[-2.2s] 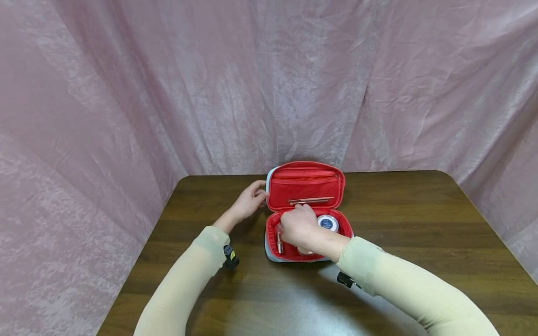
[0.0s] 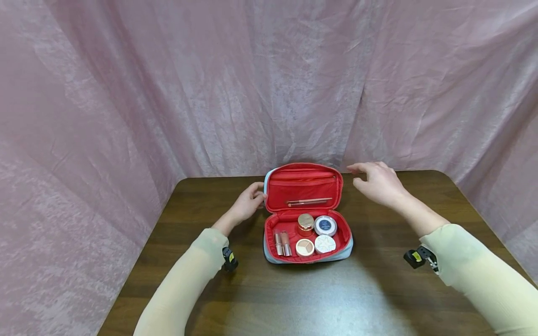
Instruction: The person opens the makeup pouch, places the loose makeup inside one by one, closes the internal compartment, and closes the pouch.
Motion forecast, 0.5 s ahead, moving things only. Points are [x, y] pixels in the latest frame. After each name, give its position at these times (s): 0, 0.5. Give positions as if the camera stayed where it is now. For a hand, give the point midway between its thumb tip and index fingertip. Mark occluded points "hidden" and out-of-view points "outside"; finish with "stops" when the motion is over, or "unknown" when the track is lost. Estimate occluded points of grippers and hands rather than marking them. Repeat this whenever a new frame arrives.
right hand: [348, 174] [350, 186]

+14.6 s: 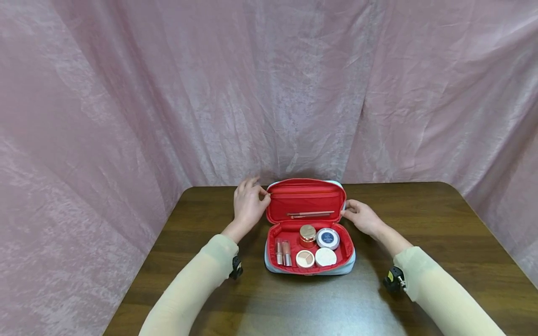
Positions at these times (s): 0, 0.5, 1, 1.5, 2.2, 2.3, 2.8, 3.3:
left hand: [264, 196] [258, 188] [253, 191] [266, 202] [268, 204] [268, 203] [268, 199] [269, 197]
right hand: [336, 210] [337, 210] [337, 210] [337, 209] [339, 205] [339, 205] [340, 200] [343, 199]

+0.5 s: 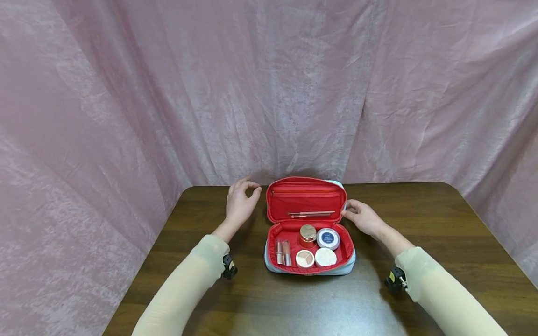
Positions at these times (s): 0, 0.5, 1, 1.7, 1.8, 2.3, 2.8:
left hand: [258, 188] [253, 191] [266, 202] [268, 203] [268, 203] [268, 199] [269, 197]
right hand: [337, 210] [337, 210] [338, 209] [339, 205] [340, 205] [341, 200] [344, 199]

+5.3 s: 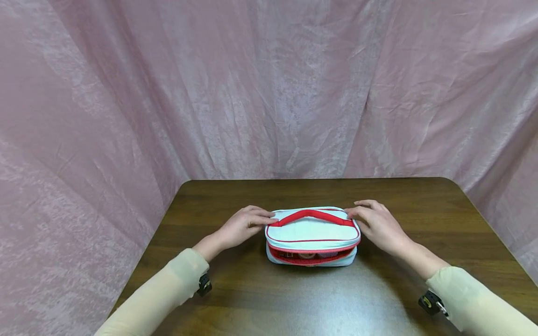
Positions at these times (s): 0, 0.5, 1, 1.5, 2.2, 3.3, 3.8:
left hand: [268, 223] [269, 227] [268, 229] [268, 230] [268, 231] [278, 213] [302, 218]
right hand: [349, 219] [349, 222] [348, 223] [348, 223] [349, 224] [365, 203] [349, 204]

